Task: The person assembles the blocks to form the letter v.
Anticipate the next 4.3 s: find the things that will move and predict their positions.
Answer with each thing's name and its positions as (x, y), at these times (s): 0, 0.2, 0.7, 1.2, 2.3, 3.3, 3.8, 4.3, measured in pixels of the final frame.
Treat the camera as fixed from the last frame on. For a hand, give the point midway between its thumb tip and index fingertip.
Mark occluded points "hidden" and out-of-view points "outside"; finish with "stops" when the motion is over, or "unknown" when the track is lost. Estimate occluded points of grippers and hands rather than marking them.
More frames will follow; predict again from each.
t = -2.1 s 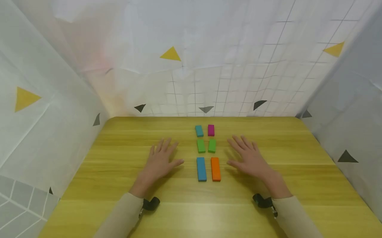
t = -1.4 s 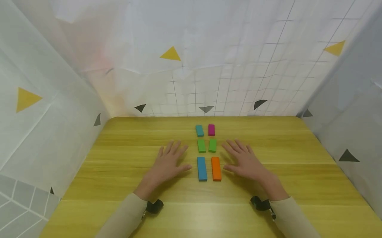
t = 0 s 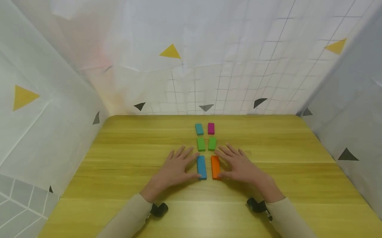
long blue block: (202, 167) (202, 167) (202, 167) (202, 167) (202, 168) (204, 174) (205, 176) (204, 177)

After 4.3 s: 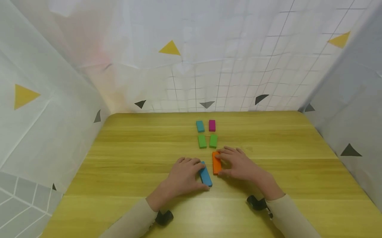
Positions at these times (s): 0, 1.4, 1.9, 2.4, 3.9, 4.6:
long orange block: (217, 163) (217, 163) (218, 164) (219, 166) (219, 174) (219, 173)
right hand: (220, 165) (219, 166) (220, 167) (222, 169) (223, 178) (222, 178)

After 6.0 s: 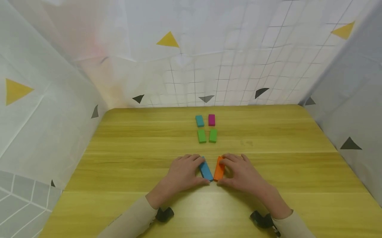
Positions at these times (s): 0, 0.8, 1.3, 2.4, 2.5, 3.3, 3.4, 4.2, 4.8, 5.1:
left hand: (211, 171) (211, 170) (211, 169) (222, 185) stops
right hand: (222, 173) (224, 170) (225, 168) (228, 156) (228, 156) (228, 151) (228, 150) (224, 143) (221, 139) (219, 137)

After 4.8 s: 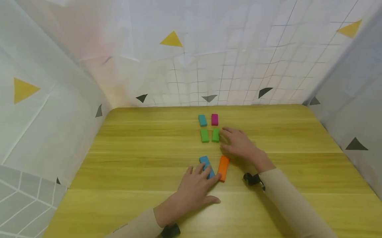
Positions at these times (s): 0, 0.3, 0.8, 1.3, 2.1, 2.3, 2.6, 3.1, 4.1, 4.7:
short green block: (215, 136) (215, 136) (215, 136) (215, 136) (215, 136) (216, 136) (217, 136) (220, 136) (222, 139) (223, 140)

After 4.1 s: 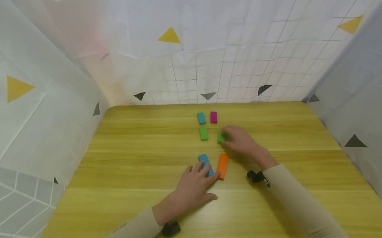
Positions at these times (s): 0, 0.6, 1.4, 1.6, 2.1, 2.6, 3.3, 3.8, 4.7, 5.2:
short green block: (221, 137) (222, 138) (223, 138) (223, 139) (223, 140) (225, 142) (225, 145) stops
right hand: (226, 139) (226, 142) (227, 141) (228, 141) (229, 141) (230, 143) (230, 147) stops

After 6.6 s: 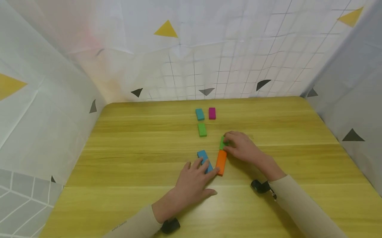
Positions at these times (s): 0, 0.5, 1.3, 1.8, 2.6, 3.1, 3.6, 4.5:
right hand: (227, 146) (228, 144) (228, 129) (225, 127) (221, 120) (219, 116) stops

